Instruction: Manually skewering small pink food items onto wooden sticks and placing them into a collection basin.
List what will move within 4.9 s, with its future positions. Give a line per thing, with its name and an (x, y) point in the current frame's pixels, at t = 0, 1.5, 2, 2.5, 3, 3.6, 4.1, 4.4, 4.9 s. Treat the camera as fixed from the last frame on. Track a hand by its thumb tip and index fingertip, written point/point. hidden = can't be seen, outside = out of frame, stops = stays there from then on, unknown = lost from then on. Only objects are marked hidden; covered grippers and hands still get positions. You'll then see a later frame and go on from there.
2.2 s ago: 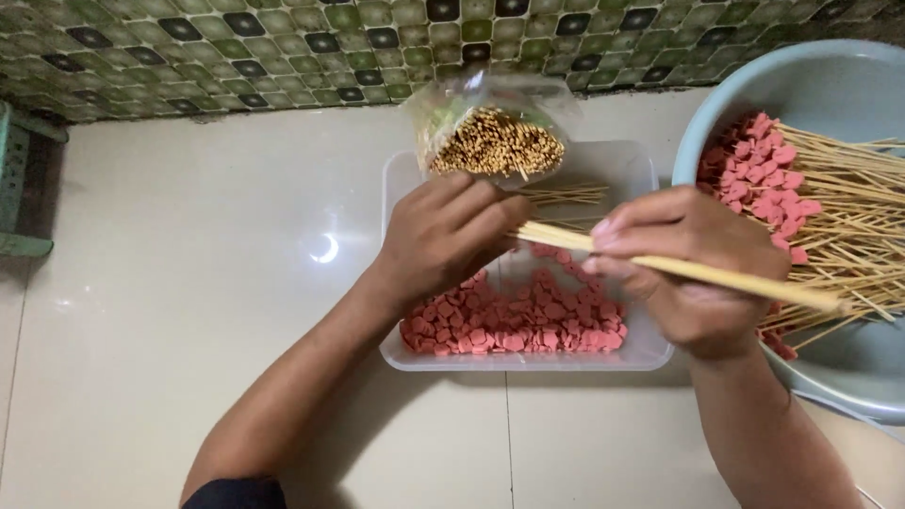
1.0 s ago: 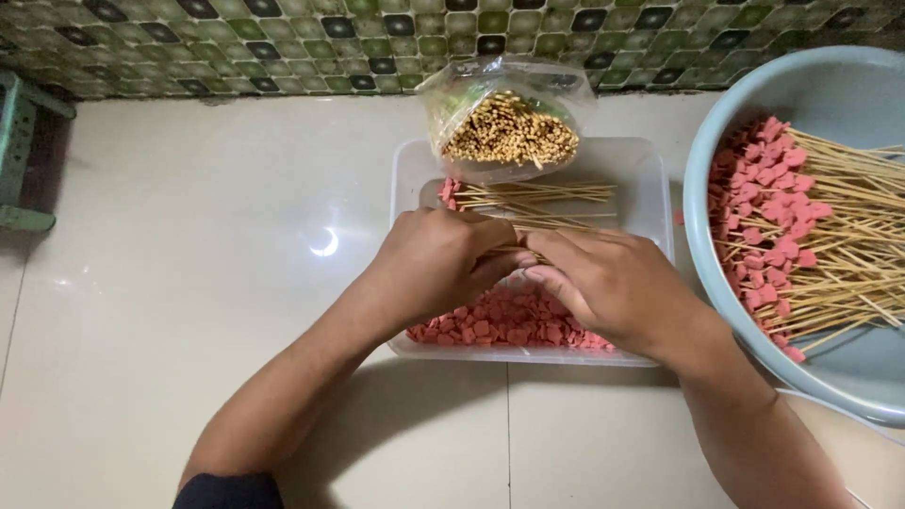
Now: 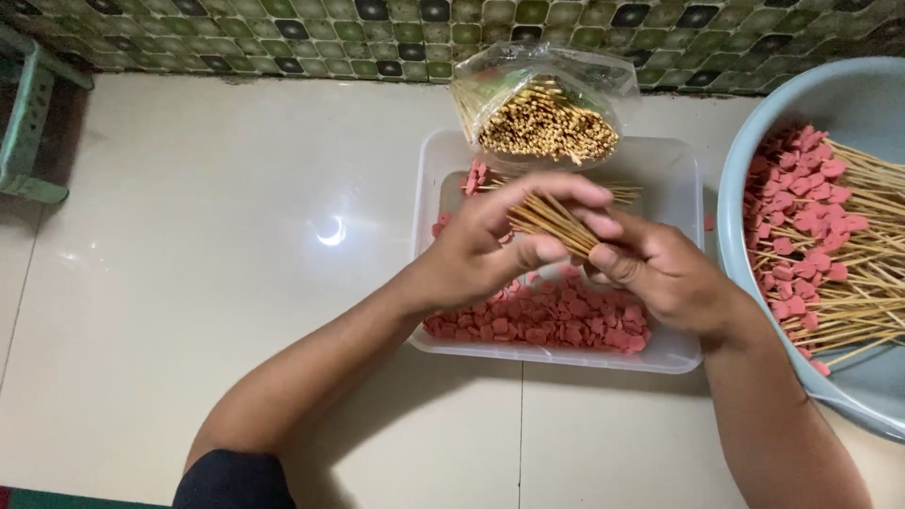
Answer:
bundle of wooden skewers: (587, 243) (598, 255) (581, 266) (580, 272) (606, 277) (601, 272) (611, 261) stops
left hand: (565, 245)/(603, 198) (507, 169)/(551, 184) (523, 217)/(570, 241) (534, 234)/(553, 276) (471, 289)/(541, 294) (494, 285)/(543, 285) (556, 274)/(563, 282) (570, 279)/(569, 278) (429, 279)/(460, 280)
right hand: (593, 255)/(554, 228) (596, 262)/(597, 277) (578, 266)/(563, 259) (585, 283)/(569, 267) (599, 292)/(618, 296) (595, 293)/(597, 273) (599, 278)/(603, 269) (592, 278)/(607, 267) (599, 274)/(606, 262)

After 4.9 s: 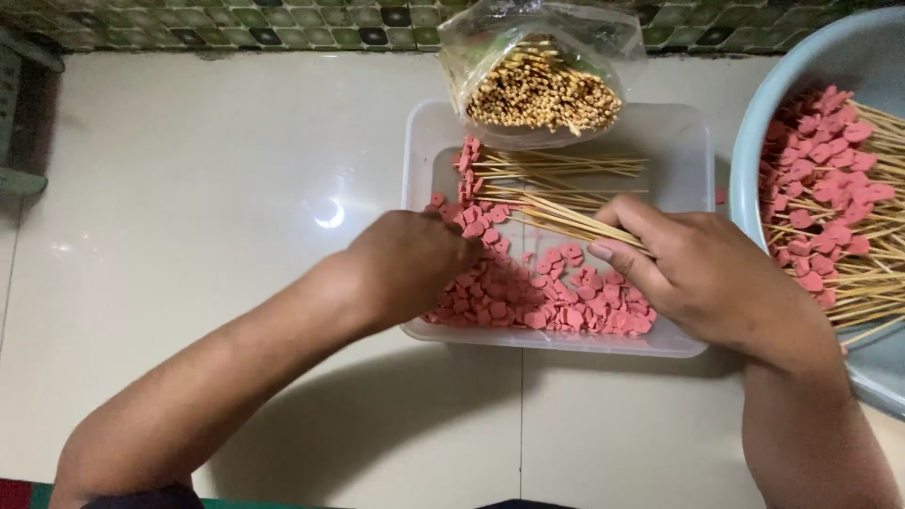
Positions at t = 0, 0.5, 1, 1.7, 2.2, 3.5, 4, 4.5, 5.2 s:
bundle of wooden skewers: (617, 236) (611, 235) (606, 230) (600, 229) (592, 226) (598, 223) (635, 230) (658, 234) (642, 224)
small pink food slice: hidden hidden hidden hidden hidden hidden hidden (551, 225) (523, 189)
left hand: (424, 262)/(457, 263) (459, 285)/(504, 245) (442, 292)/(501, 253) (440, 295)/(444, 311) (464, 299)/(464, 308) (525, 266)/(564, 239) (528, 266)/(526, 268) (546, 234)/(539, 225) (515, 208)/(524, 167)
right hand: (603, 253)/(611, 240) (589, 251)/(594, 239) (576, 239)/(584, 228) (577, 234)/(585, 224) (575, 232)/(580, 220) (582, 238)/(587, 223) (638, 248)/(633, 234) (653, 260)/(642, 231) (618, 243)/(628, 238)

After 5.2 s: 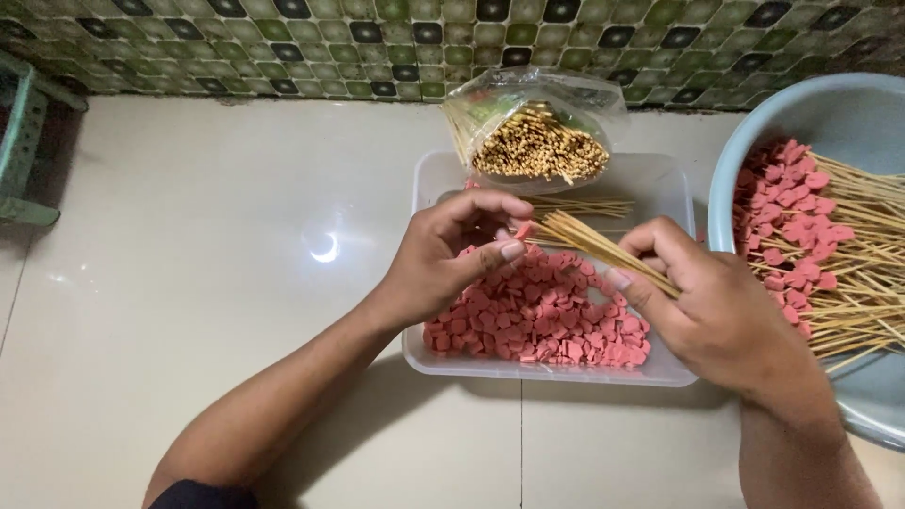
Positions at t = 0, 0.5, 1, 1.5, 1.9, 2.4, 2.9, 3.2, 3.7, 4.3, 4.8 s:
bundle of wooden skewers: (632, 263) (635, 271) (631, 273) (629, 273) (624, 274) (618, 268) (640, 271) (628, 264) (606, 248) (608, 250) (599, 238)
small pink food slice: (525, 230) (520, 232) (520, 239) (521, 246) (524, 249) hidden hidden hidden hidden hidden hidden
left hand: (518, 248)/(526, 212) (513, 244)/(525, 221) (516, 254)/(526, 226) (521, 259)/(526, 236) (524, 266)/(526, 238) (546, 270)/(538, 257) (528, 248)/(520, 253) (518, 234)/(513, 238) (471, 217)/(480, 220) (466, 215)/(476, 218) (482, 225)/(489, 218)
right hand: (611, 280)/(620, 275) (618, 291)/(630, 283) (615, 294)/(628, 284) (617, 297)/(623, 282) (608, 299)/(615, 284) (603, 284)/(615, 293) (644, 277)/(627, 253) (631, 281)/(606, 239) (588, 256)/(574, 236) (588, 263)/(568, 238) (602, 254)/(574, 222)

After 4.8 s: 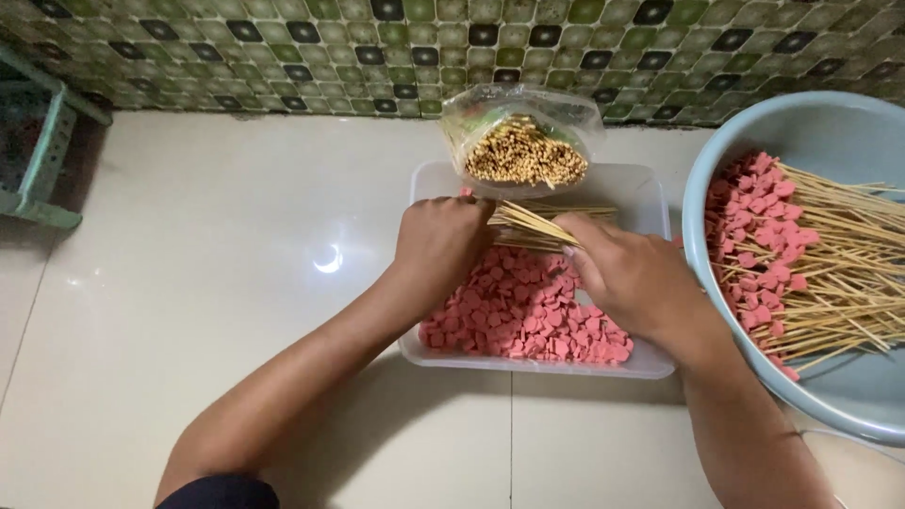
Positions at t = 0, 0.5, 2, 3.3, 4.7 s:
bundle of wooden skewers: (580, 240) (565, 281) (587, 276) (593, 273) (592, 267)
small pink food slice: hidden hidden (514, 249) (510, 229) (516, 240)
left hand: (474, 231)/(480, 224) (490, 302)/(504, 282) (508, 251)/(507, 245) (505, 242)/(521, 216) (527, 258)/(515, 216)
right hand: (582, 255)/(557, 226) (548, 287)/(520, 262) (578, 286)/(570, 267) (570, 287)/(570, 272) (573, 277)/(566, 280)

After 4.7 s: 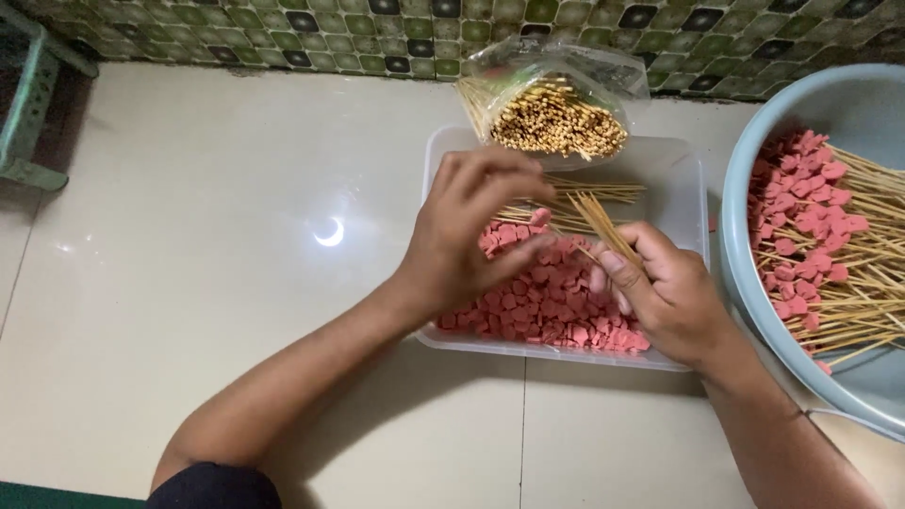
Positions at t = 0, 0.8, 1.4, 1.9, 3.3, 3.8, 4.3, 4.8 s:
bundle of wooden skewers: (622, 250) (726, 295) (737, 315) (593, 258) (623, 224) (612, 230) (577, 263) (601, 265)
left hand: (557, 238)/(548, 191) (538, 219)/(532, 226) (502, 209)/(507, 219) (511, 222)/(505, 228) (473, 187)/(483, 190) (479, 195)/(495, 183) (489, 170)/(517, 169) (557, 221)/(562, 204)
right hand: (601, 260)/(592, 264) (693, 281)/(679, 274) (691, 297)/(681, 277) (589, 254)/(574, 237) (596, 236)/(604, 243) (595, 240)/(571, 211) (558, 271)/(522, 242) (587, 283)/(589, 281)

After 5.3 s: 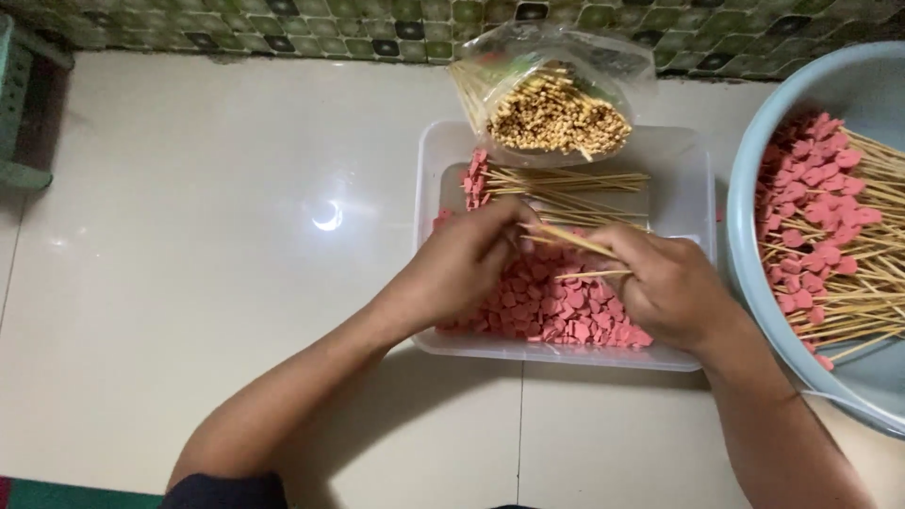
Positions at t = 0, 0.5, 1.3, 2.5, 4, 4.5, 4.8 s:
bundle of wooden skewers: (611, 253) (602, 248) (615, 244) (619, 241) (621, 243) (622, 241) (633, 238)
small pink food slice: hidden hidden (543, 245) (517, 196) (524, 204) (515, 211) hidden
left hand: (509, 236)/(540, 227) (514, 267)/(527, 258) (539, 252)/(539, 242) (511, 204)/(505, 201) (516, 207)/(516, 200) (508, 214)/(538, 221) (510, 212)/(521, 221)
right hand: (599, 268)/(590, 254) (605, 262)/(580, 249) (599, 241)/(585, 228) (603, 246)/(608, 232) (604, 247)/(607, 233) (600, 249)/(597, 236) (621, 242)/(620, 229)

